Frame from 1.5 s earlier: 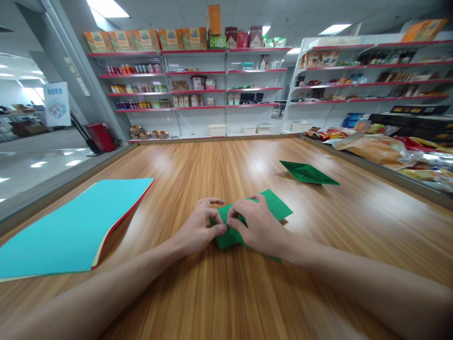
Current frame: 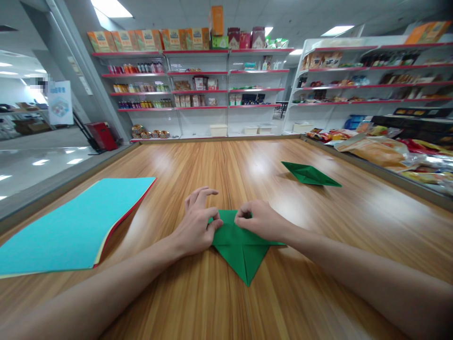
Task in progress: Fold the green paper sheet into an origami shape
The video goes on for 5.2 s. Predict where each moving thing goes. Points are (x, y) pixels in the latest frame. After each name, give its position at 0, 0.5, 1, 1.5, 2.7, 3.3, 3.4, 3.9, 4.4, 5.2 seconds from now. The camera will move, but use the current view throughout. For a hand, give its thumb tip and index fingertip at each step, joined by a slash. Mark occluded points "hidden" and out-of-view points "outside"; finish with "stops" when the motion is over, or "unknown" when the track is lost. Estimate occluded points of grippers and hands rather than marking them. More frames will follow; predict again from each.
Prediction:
green paper sheet: (243, 241) (237, 242) (225, 232) (224, 223) (231, 208) (239, 222) (241, 220) (243, 242) (239, 252) (240, 257)
left hand: (219, 219)/(217, 226) (222, 220)/(218, 225) (216, 210)/(214, 222) (221, 210)/(221, 216) (211, 208)/(212, 187) (209, 229)/(226, 194) (209, 230)/(236, 210) (233, 255)/(237, 241) (236, 262)/(242, 218) (233, 275)/(253, 237)
right hand: (239, 220)/(238, 227) (239, 222)/(239, 231) (236, 214)/(238, 224) (243, 209)/(243, 216) (229, 233)/(241, 235) (230, 222)/(244, 234) (231, 225)/(248, 235) (239, 233)/(257, 228) (240, 219)/(257, 224) (242, 208)/(257, 214)

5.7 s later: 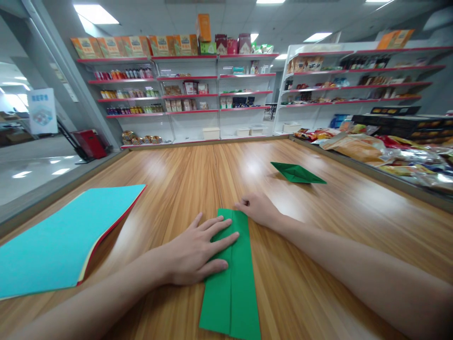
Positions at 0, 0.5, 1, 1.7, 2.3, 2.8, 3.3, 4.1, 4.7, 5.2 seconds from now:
right hand: (236, 203)/(246, 211) (231, 225)/(237, 230) (232, 245)/(236, 248) (232, 250)/(242, 253) (232, 251)/(236, 254) (234, 254)/(239, 257) (233, 268)/(239, 271) (231, 297)/(239, 296) (231, 327)/(238, 325) (229, 309)/(230, 308)

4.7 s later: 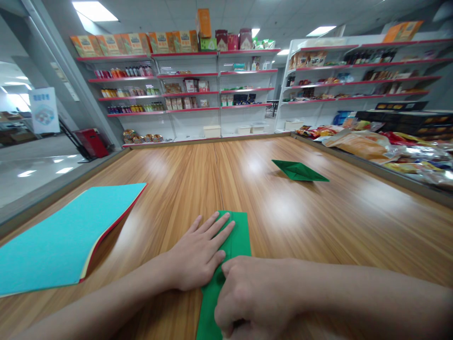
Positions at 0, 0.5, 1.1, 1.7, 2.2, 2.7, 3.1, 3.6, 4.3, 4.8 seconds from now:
green paper sheet: (229, 266) (231, 269) (224, 275) (228, 276) (229, 279) (228, 283) (230, 281) (237, 280) (235, 281) (234, 285)
left hand: (228, 252)/(236, 224) (228, 253)/(229, 221) (223, 267)/(234, 229) (226, 268)/(238, 230) (228, 272)/(238, 230) (227, 277)/(238, 232) unknown
right hand: outside/(239, 339) (229, 321)/(230, 319) (231, 263)/(232, 266) (233, 251)/(237, 254) (235, 243)/(238, 245) (237, 229)/(239, 232) (238, 220)/(241, 224) (250, 207)/(251, 212) (236, 255)/(242, 256) (237, 244)/(243, 245)

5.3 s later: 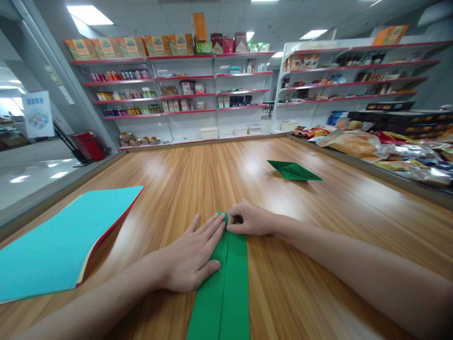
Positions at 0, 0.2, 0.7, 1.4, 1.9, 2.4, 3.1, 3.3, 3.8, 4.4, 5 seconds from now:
green paper sheet: (224, 271) (225, 272) (226, 271) (229, 261) (229, 258) (228, 260) (226, 257) (226, 257) (226, 255) (225, 256) (221, 261)
right hand: (230, 228)/(234, 230) (231, 227)/(233, 229) (231, 216)/(234, 219) (232, 215)/(232, 219) (229, 234)/(232, 239) (228, 245)/(235, 246) (227, 271)/(236, 271) (227, 276)/(234, 276) (229, 305)/(230, 306) (218, 321)/(219, 310) (219, 263)/(228, 261)

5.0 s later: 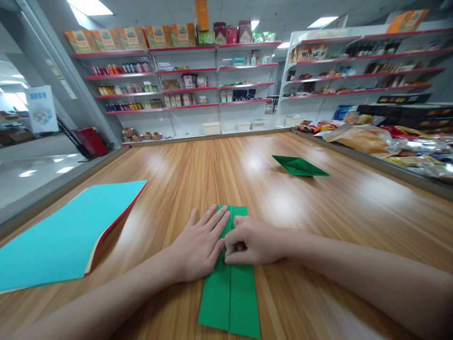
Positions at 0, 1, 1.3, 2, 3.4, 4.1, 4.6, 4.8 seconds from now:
green paper sheet: (230, 260) (237, 261) (237, 262) (232, 265) (237, 273) (236, 271) (235, 275) (236, 275)
right hand: (228, 261)/(238, 259) (234, 246)/(241, 244) (236, 244)/(241, 240) (234, 247)/(239, 245) (242, 214)/(248, 216) (241, 230)/(244, 232) (242, 216)/(249, 218) (243, 215)/(248, 215)

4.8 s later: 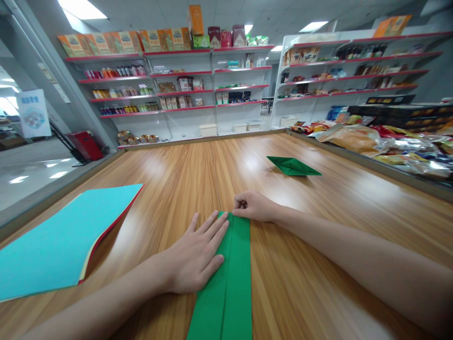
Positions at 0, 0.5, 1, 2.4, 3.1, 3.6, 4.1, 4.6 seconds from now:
green paper sheet: (227, 271) (227, 270) (228, 267) (222, 254) (223, 253) (224, 251) (223, 250) (221, 253)
right hand: (234, 213)/(239, 214) (235, 213)/(240, 214) (233, 230)/(238, 233) (227, 249)/(232, 252) (224, 271)/(232, 273) (221, 301)/(231, 297) outside/(232, 331) (225, 242)/(231, 245)

